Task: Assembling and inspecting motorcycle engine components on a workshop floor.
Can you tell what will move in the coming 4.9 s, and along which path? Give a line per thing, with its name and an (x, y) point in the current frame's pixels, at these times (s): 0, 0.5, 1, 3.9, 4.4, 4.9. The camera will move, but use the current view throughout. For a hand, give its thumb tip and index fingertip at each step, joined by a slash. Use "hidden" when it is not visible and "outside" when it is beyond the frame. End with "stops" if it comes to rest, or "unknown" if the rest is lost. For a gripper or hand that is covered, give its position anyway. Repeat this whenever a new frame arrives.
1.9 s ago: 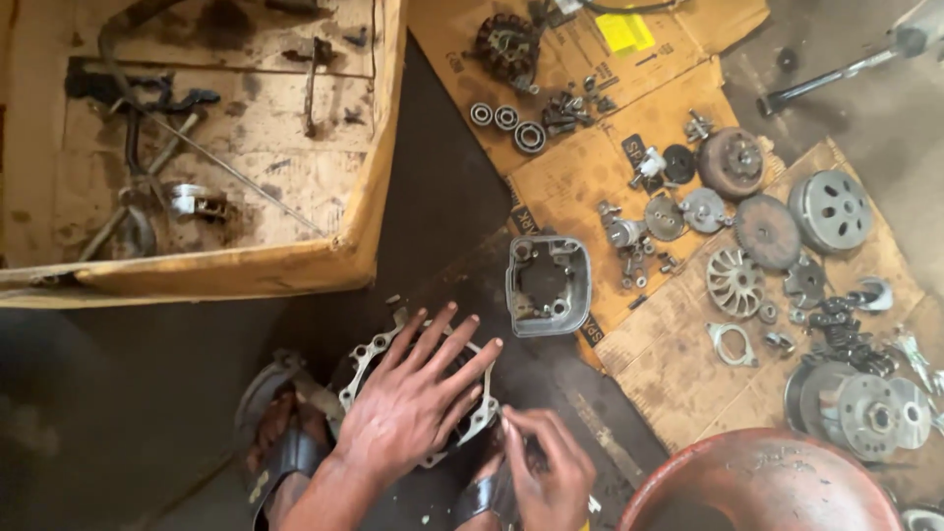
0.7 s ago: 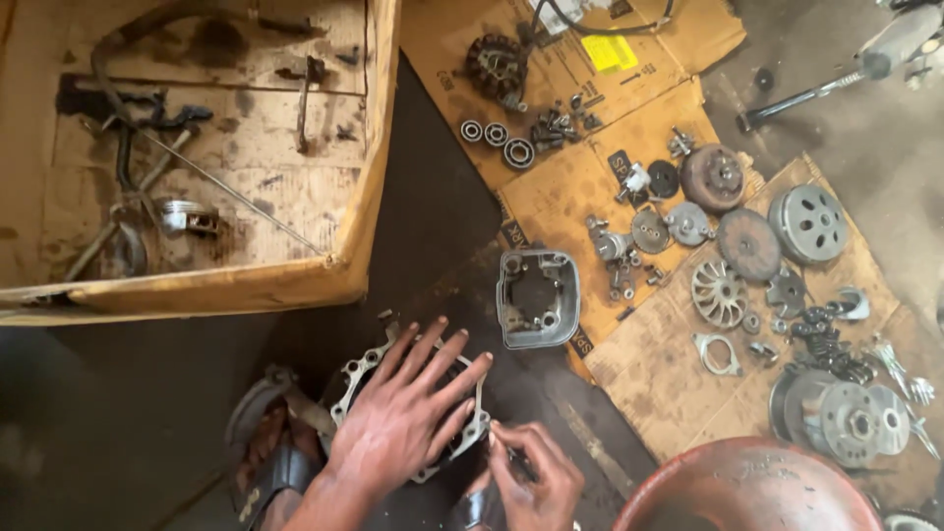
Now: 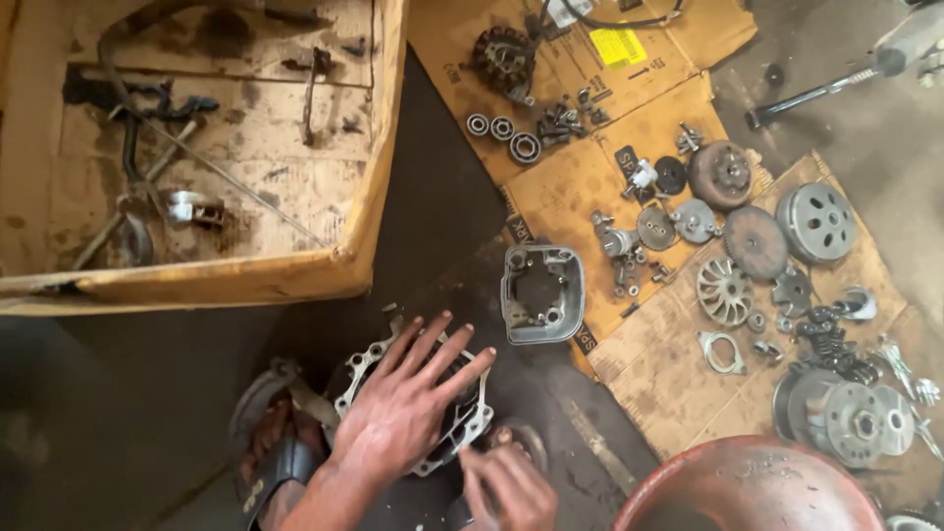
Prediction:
silver aluminium engine case cover: (413, 401) (410, 404) (408, 407) (380, 417) (389, 425) (403, 437)
thin metal scraper tool: (466, 456) (486, 441) (488, 454) hidden hidden hidden
left hand: (434, 410)/(489, 347) (436, 407)/(488, 344) (436, 404)/(485, 344) (425, 463)/(444, 436) unknown
right hand: (477, 453)/(477, 448) (490, 444)/(485, 425) (496, 451)/(494, 435) unknown

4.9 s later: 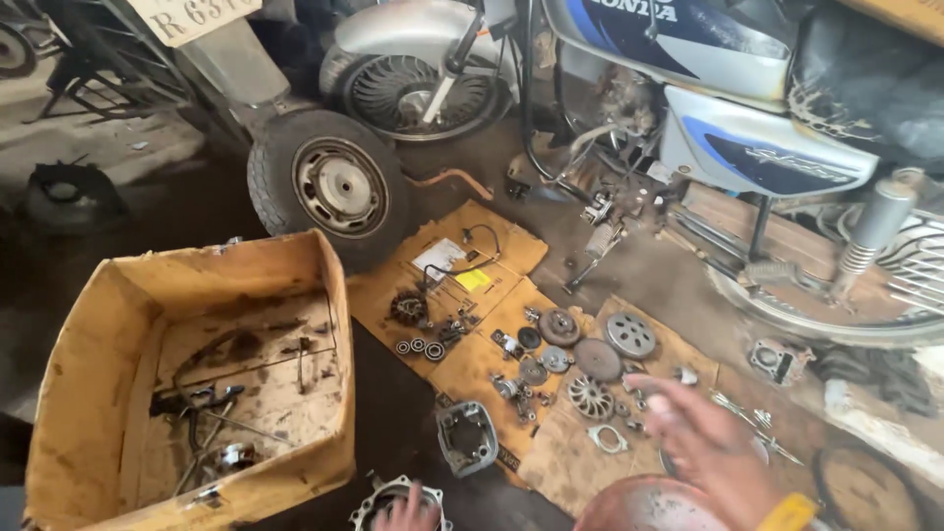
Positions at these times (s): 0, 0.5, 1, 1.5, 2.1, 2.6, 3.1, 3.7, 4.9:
silver aluminium engine case cover: (401, 510) (389, 527) stops
thin metal scraper tool: hidden (473, 528) hidden hidden outside outside outside hidden hidden
left hand: outside/(442, 522) (414, 436)/(425, 414) (411, 433)/(421, 426) (412, 441)/(418, 434) (409, 444)/(416, 437) (405, 447)/(411, 441) stops
right hand: (656, 425)/(642, 388) outside outside/(464, 528) outside (465, 530)/outside outside outside (439, 504)/(437, 496) (444, 527)/(450, 528)

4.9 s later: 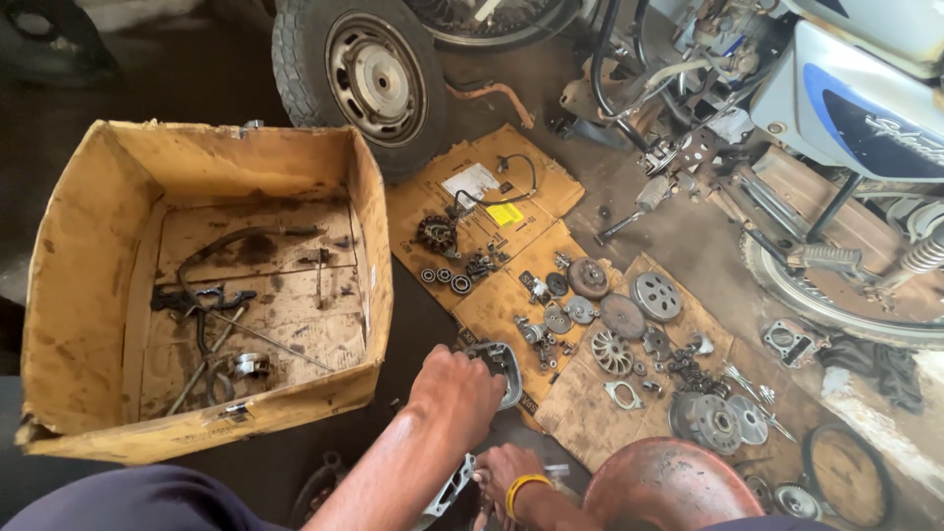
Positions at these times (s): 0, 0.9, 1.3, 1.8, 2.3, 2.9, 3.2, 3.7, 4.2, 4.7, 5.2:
silver aluminium engine case cover: (447, 488) (447, 488) (447, 488) (447, 488) (447, 488) (433, 462) (418, 482) (428, 465) stops
thin metal scraper tool: hidden hidden (500, 492) hidden hidden hidden (571, 483) (484, 472) (468, 488) (464, 497) (488, 472)
left hand: (479, 409)/(481, 401) (474, 410)/(479, 398) (480, 405)/(484, 391) (479, 405)/(483, 388) (453, 403)/(454, 399) (410, 494)/(374, 450) (377, 495)/(384, 432) (432, 458)/(444, 410) stops
right hand: (478, 475)/(482, 476) (473, 468)/(479, 476) (493, 478)/(486, 487) (470, 455)/(470, 472) (510, 467)/(539, 457) (597, 426)/(626, 434) (607, 496)/(592, 489) (480, 472)/(475, 463) (469, 494)/(468, 489) (468, 506)/(466, 498) (473, 501)/(476, 498)

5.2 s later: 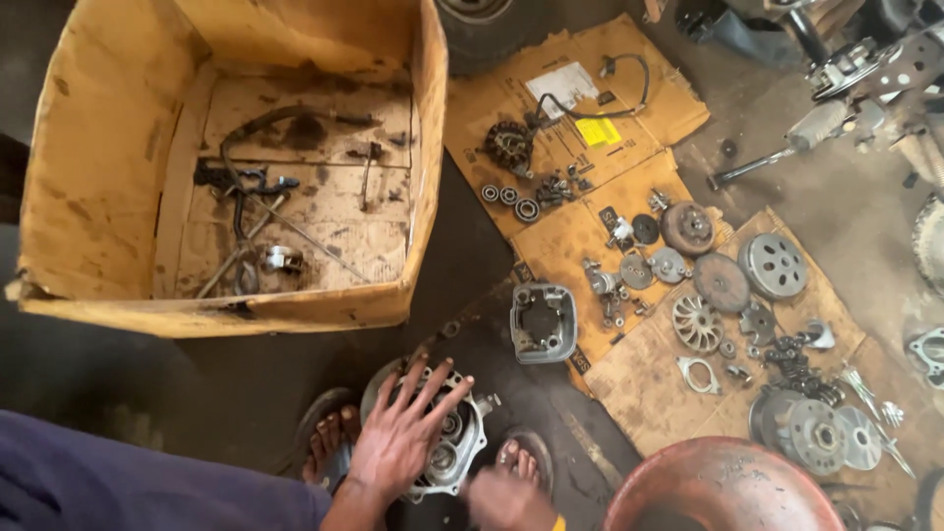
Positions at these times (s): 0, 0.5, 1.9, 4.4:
silver aluminium engine case cover: (437, 435) (435, 435) (441, 411) (466, 443)
thin metal scraper tool: (506, 459) (541, 440) (534, 376) (589, 524)
left hand: (437, 426)/(464, 377) (426, 405)/(426, 353) (456, 414)/(458, 382) (433, 403)/(426, 392)
right hand: (484, 477)/(488, 474) (515, 442)/(505, 419) (507, 391)/(489, 385) outside/(593, 514)

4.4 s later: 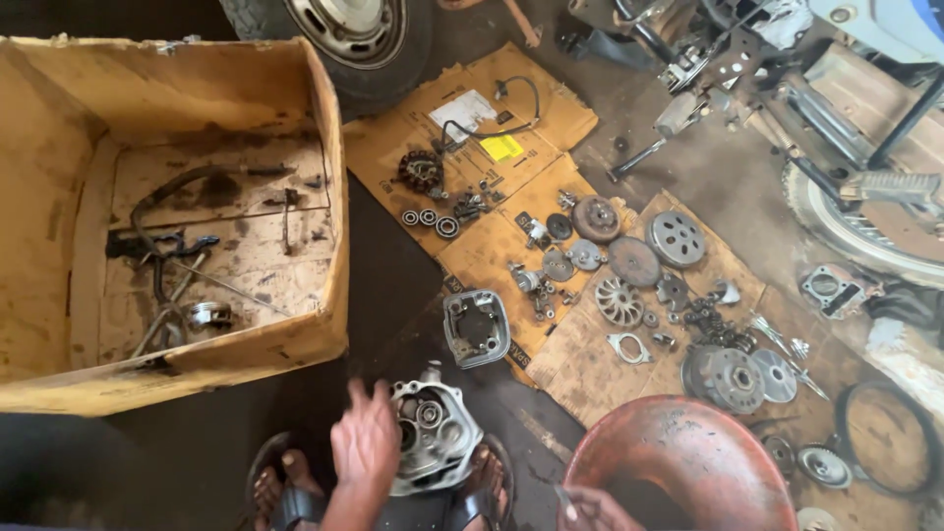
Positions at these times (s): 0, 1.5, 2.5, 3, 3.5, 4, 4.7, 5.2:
thin metal scraper tool: (561, 496) (439, 423) (435, 428) (424, 423) (431, 423) (435, 423) (436, 406) (430, 417)
left hand: (390, 405)/(383, 397) (382, 441)/(364, 406) (380, 442)/(362, 405) (377, 440)/(362, 401) (380, 443)/(361, 405) (381, 442)/(364, 404) (385, 436)/(368, 397) (378, 441)/(365, 402)
right hand: (581, 515)/(564, 486) (407, 407)/(409, 399) (399, 414)/(404, 415) (385, 427)/(390, 418) (396, 413)/(401, 408) (402, 407)/(409, 403) (409, 387)/(415, 383) (398, 411)/(400, 403)

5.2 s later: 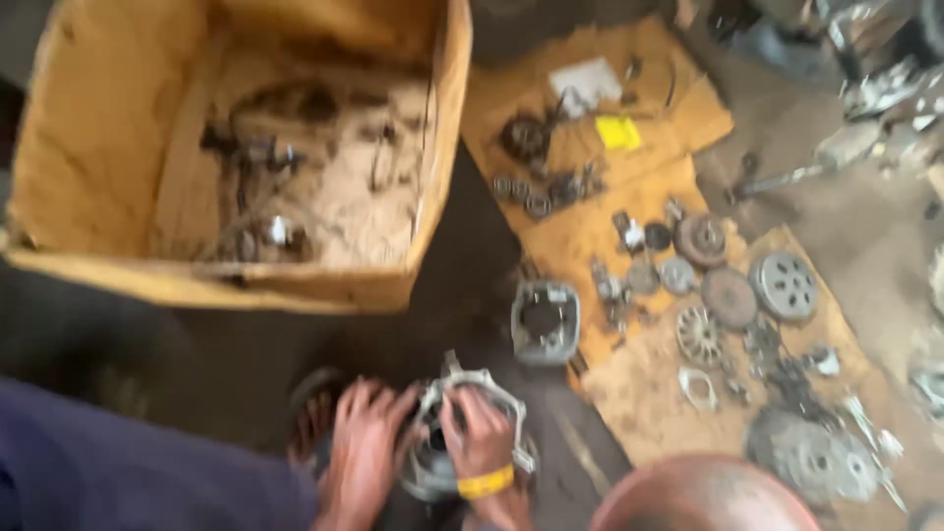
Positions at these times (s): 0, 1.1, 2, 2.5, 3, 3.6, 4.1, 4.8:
thin metal scraper tool: (479, 419) (479, 407) (465, 421) (466, 435) (468, 427) (464, 436) (471, 436) (463, 433)
right hand: (447, 404)/(450, 397) (451, 391)/(449, 381) (443, 404)/(449, 396) (434, 417)/(440, 412) (442, 405)/(448, 397) (431, 427)/(436, 420) (440, 424)/(438, 409) (435, 417)/(436, 407)

